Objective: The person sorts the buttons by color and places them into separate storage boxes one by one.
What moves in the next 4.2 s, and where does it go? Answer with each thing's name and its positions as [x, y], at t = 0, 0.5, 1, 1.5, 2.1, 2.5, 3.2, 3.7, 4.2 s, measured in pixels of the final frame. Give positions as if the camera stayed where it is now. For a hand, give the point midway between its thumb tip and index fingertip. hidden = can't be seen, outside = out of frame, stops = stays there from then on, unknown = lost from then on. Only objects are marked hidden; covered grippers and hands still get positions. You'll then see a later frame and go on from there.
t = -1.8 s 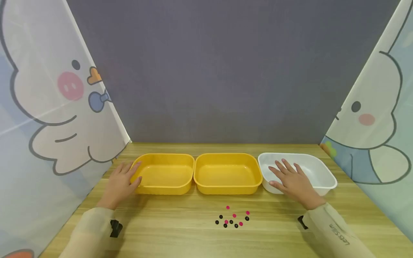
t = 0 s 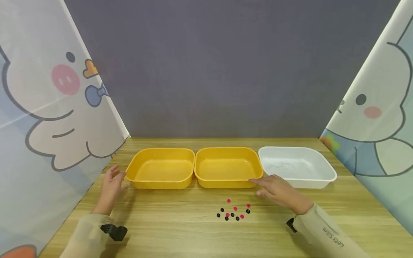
left hand: [114, 170] [119, 177] [123, 181] [129, 179] [124, 180] stops
right hand: [253, 189] [249, 194] [244, 205] [244, 216] [243, 222] [241, 219] [244, 222] stops

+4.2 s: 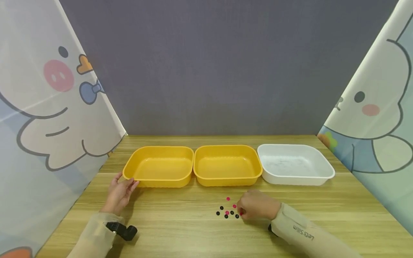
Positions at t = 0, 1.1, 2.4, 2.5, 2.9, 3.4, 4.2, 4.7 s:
small pink button: [241, 213] [237, 202] [219, 184] [217, 184] [214, 183] [207, 180] [194, 172] [188, 169]
right hand: [244, 220] [238, 207] [220, 189] [218, 188] [215, 188] [208, 184] [195, 177] [188, 174]

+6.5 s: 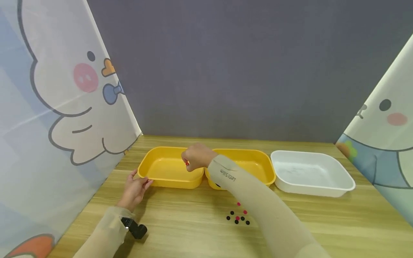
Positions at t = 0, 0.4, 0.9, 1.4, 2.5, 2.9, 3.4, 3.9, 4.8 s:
small pink button: [188, 163] [187, 162] [183, 158] hidden [185, 174] stops
right hand: [187, 168] [187, 165] [184, 161] [184, 163] [198, 172] [210, 178] [220, 192] [232, 199] [247, 215]

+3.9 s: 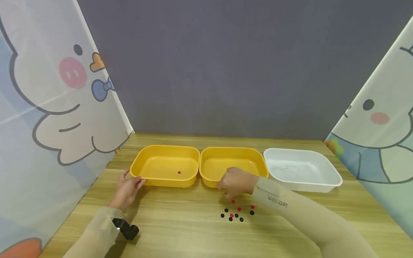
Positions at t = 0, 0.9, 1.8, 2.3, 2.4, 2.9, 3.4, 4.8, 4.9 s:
small pink button: [239, 209] [239, 209] [239, 209] [238, 208] [238, 208] [238, 208] [238, 207] [231, 204] [229, 203]
right hand: [226, 197] [241, 212] [241, 217] [240, 216] [239, 215] [239, 214] [241, 215] [233, 210] [233, 210]

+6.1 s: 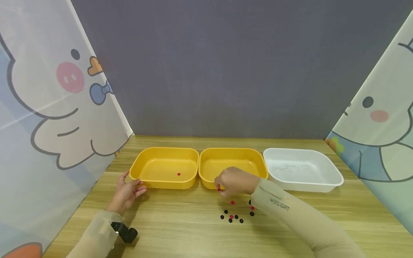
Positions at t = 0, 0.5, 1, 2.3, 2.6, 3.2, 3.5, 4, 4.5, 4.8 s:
small pink button: [219, 190] [213, 184] [209, 180] [201, 179] [199, 176] [192, 174] [190, 173] [190, 170] stops
right hand: [221, 195] [214, 189] [211, 184] [202, 183] [200, 182] [192, 180] [190, 179] [190, 175] stops

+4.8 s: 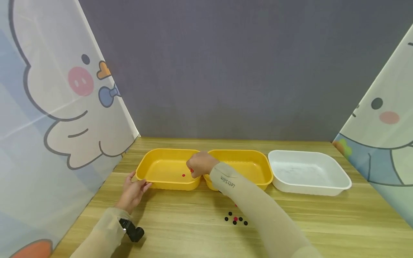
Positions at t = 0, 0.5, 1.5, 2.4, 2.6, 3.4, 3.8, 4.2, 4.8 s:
right hand: [193, 174] [190, 175] [187, 171] [185, 163] [186, 167] [214, 192] [231, 204] [235, 215] [236, 225]

